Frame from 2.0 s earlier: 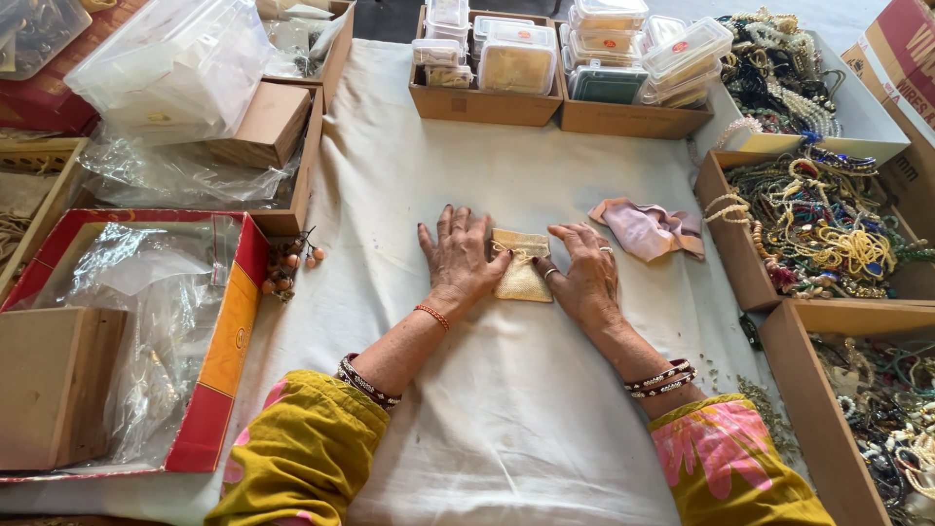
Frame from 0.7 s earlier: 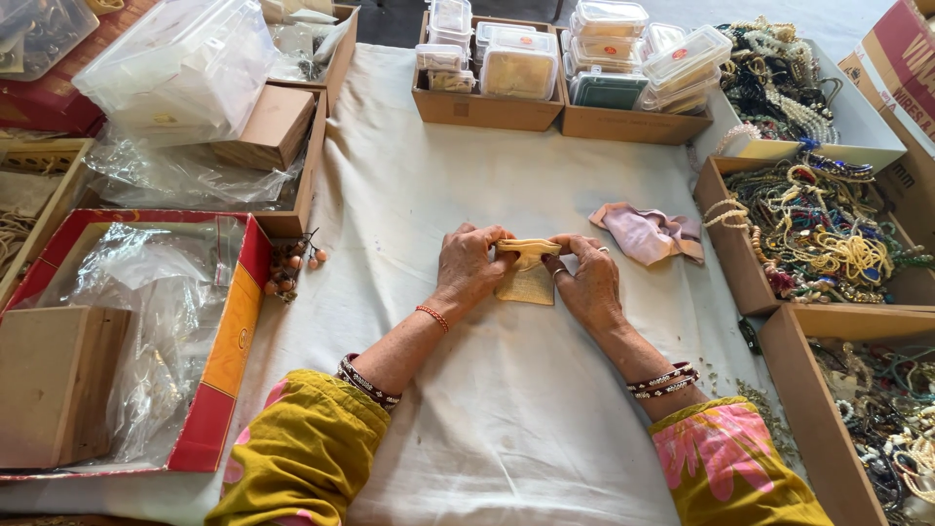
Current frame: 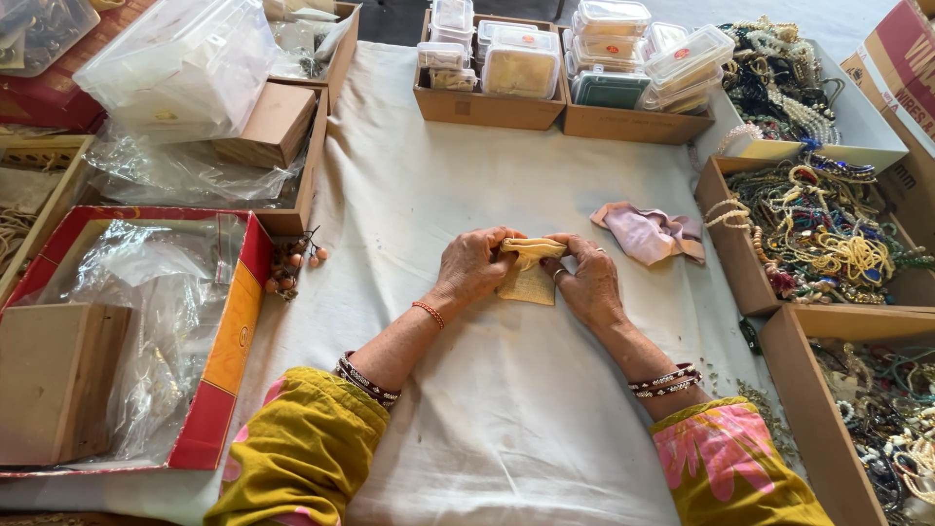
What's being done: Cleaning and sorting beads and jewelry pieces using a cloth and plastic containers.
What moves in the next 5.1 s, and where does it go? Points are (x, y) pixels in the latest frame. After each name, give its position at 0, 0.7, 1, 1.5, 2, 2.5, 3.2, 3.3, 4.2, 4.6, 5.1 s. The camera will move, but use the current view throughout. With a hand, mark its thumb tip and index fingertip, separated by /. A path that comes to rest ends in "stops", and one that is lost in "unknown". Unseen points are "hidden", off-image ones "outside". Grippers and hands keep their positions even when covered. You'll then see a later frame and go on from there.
small beige fabric pouch: (529, 269) (532, 277) (536, 283) (536, 278) (526, 262) (536, 260) (529, 257) (528, 255) (533, 255) (539, 256) (543, 242)
left hand: (516, 255)/(522, 238) (509, 264)/(523, 254) (514, 284)/(519, 276) (523, 284)/(525, 268) (518, 254)/(520, 249) (528, 262)/(526, 246) (530, 264)/(538, 248) (535, 262)/(541, 245) (526, 255)/(539, 223) (532, 243)/(528, 240) (528, 234)/(522, 202)
right hand: (545, 264)/(548, 239) (556, 265)/(550, 252) (553, 273)/(545, 268) (553, 272)/(544, 266) (535, 268)/(535, 252) (560, 246)/(555, 242) (541, 260)/(545, 254) (542, 261)/(546, 258) (540, 268)/(540, 249) (547, 259)/(546, 245) (547, 242)/(554, 232)

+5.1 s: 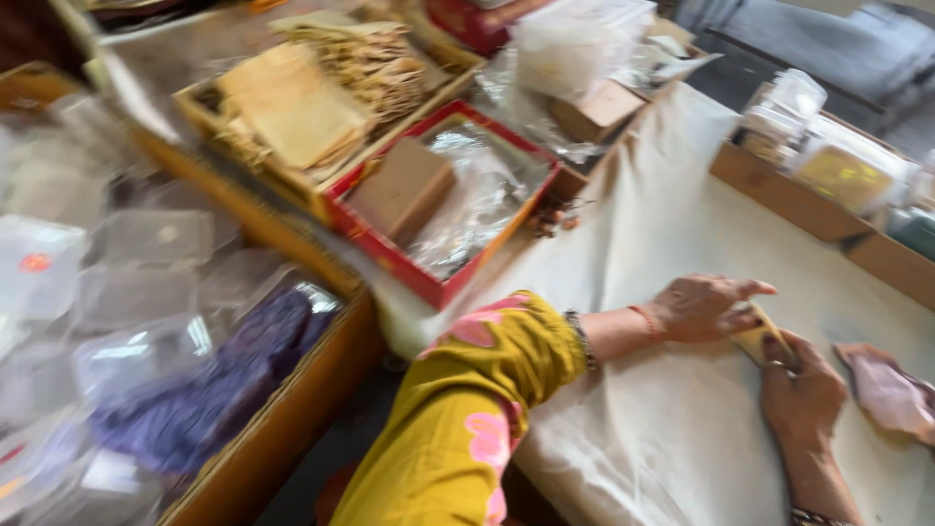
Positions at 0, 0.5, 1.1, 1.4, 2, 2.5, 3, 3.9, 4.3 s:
small beige fabric pouch: (763, 338) (759, 324) (758, 330) (756, 329) (747, 331) (789, 360) (810, 346) (824, 342) (838, 346)
clear plastic container with red sticker: (158, 237) (158, 237) (192, 242) (185, 227) (452, 103) (766, 308) (761, 305) (765, 322) (775, 331)
left hand: (757, 321)/(770, 288) (639, 245)/(642, 230) (214, 192)/(189, 186) (215, 227)/(179, 194) (361, 76)/(389, 34) (740, 273)/(758, 259) (747, 294)/(746, 278) (764, 322)/(762, 271) (754, 341)/(775, 278)
right hand: (770, 340)/(780, 335) (772, 328)/(782, 329) (770, 337)/(783, 335) (769, 337)/(782, 336) (762, 341)/(774, 332) (781, 352)/(792, 340) (820, 370)/(824, 352) (792, 344)/(816, 345) (819, 346)/(820, 351)

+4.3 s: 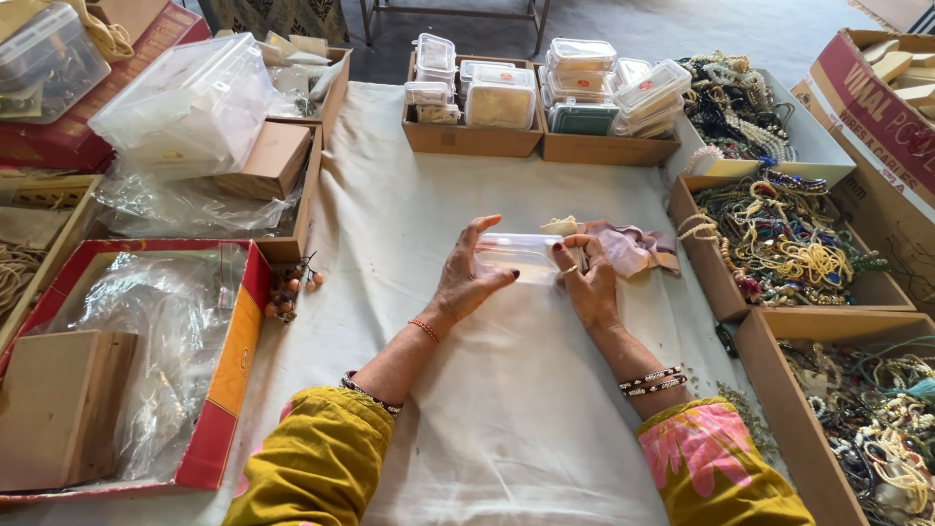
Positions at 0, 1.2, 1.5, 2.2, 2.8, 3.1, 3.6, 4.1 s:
small beige fabric pouch: (567, 237) (528, 260) (511, 281) (513, 283) (507, 275) (511, 268) (519, 256) (519, 259)
left hand: (516, 273)/(498, 216) (482, 229)/(482, 216) (493, 237)/(499, 228) (497, 272)/(497, 223) (504, 267)/(492, 225) (489, 265)/(491, 223) (518, 264)/(511, 227) (508, 250)/(508, 226)
right hand: (556, 245)/(562, 245) (547, 265)/(542, 252) (530, 279)/(523, 261) (538, 272)/(542, 263) (533, 285)/(530, 251) (517, 285)/(530, 248) (537, 260)/(545, 239) (529, 269)/(540, 239)

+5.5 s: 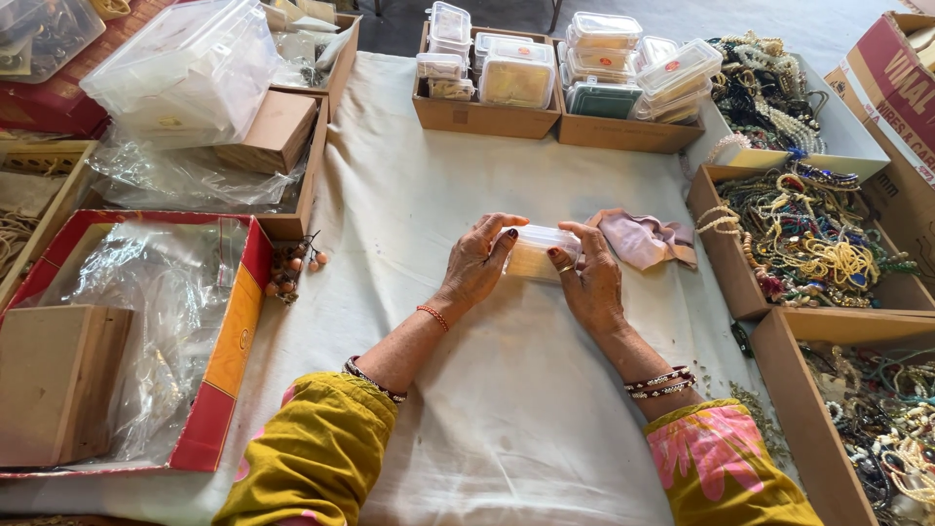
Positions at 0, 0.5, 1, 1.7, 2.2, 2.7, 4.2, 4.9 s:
small beige fabric pouch: (533, 257) (540, 243) (515, 246) (537, 261) (538, 267) (564, 259) (553, 275) (531, 261)
clear plastic container with red sticker: (539, 251) (539, 242) (513, 243) (537, 261) (535, 265) (555, 260) (551, 273) (527, 255)
pink cleaning cloth: (643, 240) (643, 240) (643, 240) (594, 222) (560, 231) (512, 248) (568, 222) (565, 225)
left hand: (512, 232)/(523, 223) (501, 218)/(501, 200) (494, 237)/(479, 199) (519, 248)/(515, 226) (525, 258)/(514, 217) (528, 276)/(513, 220) (548, 296)/(528, 204) (514, 238)/(514, 225)
right hand: (550, 247)/(563, 224) (548, 251)/(569, 228) (528, 268)/(549, 233) (601, 229)/(602, 218) (558, 245)/(559, 228) (518, 286)/(503, 251) (571, 232)/(574, 222) (576, 226)/(561, 210)

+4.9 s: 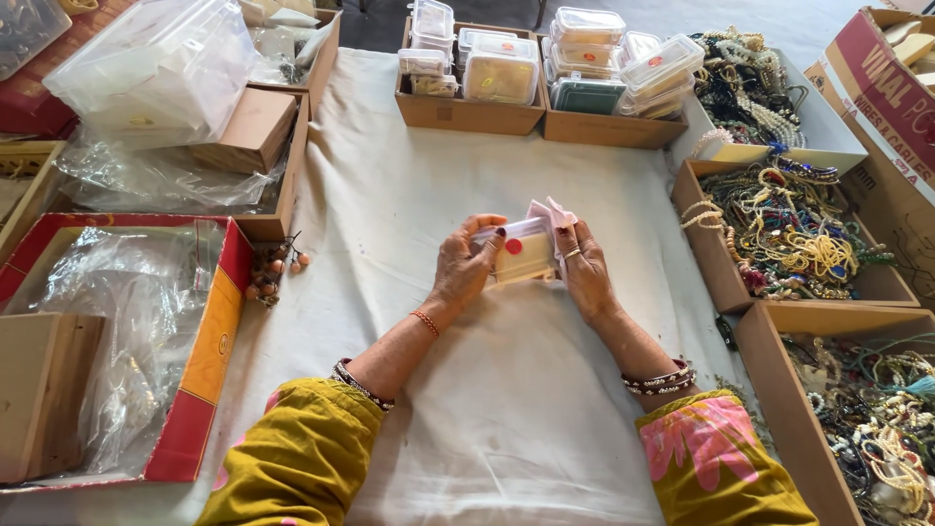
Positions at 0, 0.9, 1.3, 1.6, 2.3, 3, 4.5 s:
small beige fabric pouch: (522, 257) (505, 235) (523, 286) (503, 255) (545, 267) (538, 269) (542, 261)
clear plastic container with red sticker: (517, 251) (505, 230) (522, 278) (501, 247) (541, 265) stops
pink cleaning cloth: (555, 221) (549, 249) (561, 245) (542, 259) (591, 217) (564, 226) (568, 223)
left hand: (504, 234)/(504, 221) (479, 216)/(483, 210) (530, 262)/(514, 213) (496, 224)/(487, 203) (540, 276)/(516, 210) (537, 270)/(526, 234) (527, 259)/(522, 233)
right hand: (565, 222)/(550, 206) (556, 232)/(540, 212) (565, 230)/(541, 211) (545, 241)/(521, 241) (584, 232)/(593, 207) (568, 232)/(567, 219) (591, 218)/(567, 210)

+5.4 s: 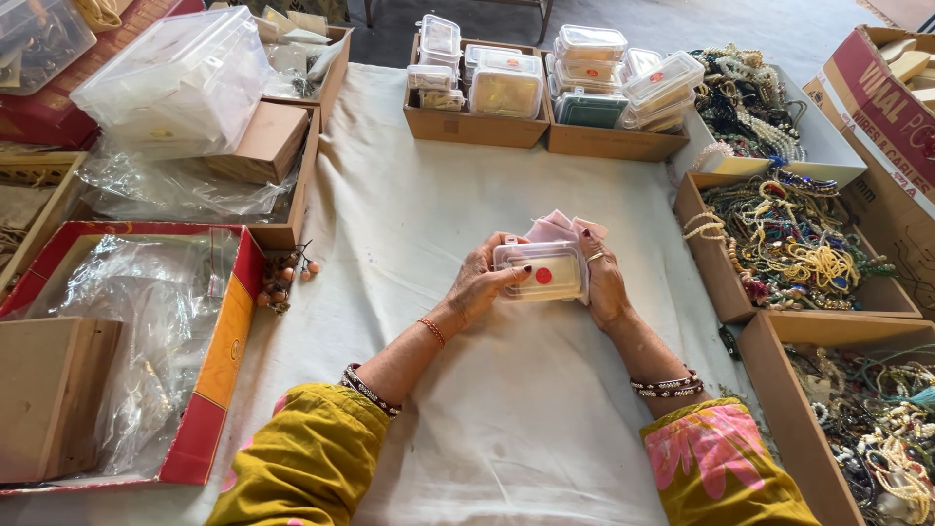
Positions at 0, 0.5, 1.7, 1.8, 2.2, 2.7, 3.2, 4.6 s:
small beige fabric pouch: (544, 273) (538, 276) (564, 278) (566, 278) (550, 265) (531, 249) (547, 275) (527, 280)
clear plastic container with red sticker: (539, 272) (535, 275) (561, 271) (556, 276) (528, 272) (526, 247) (543, 271) (523, 275)
pink cleaning cloth: (565, 231) (567, 237) (514, 259) (502, 268) (549, 247) (569, 238) (571, 235) (548, 239)
left hand: (528, 268)/(527, 245) (519, 256)/(505, 248) (528, 283)/(522, 254) (531, 284)/(526, 252) (531, 277)/(521, 248) (516, 256)/(505, 226) (533, 276)/(527, 243) (512, 250)/(494, 235)
right hand: (587, 227)/(556, 225) (573, 232)/(551, 223) (529, 280)/(538, 243) (504, 315)/(493, 264) (547, 255)/(542, 238) (580, 234)/(560, 235) (597, 225)/(564, 223) (549, 251)/(543, 248)

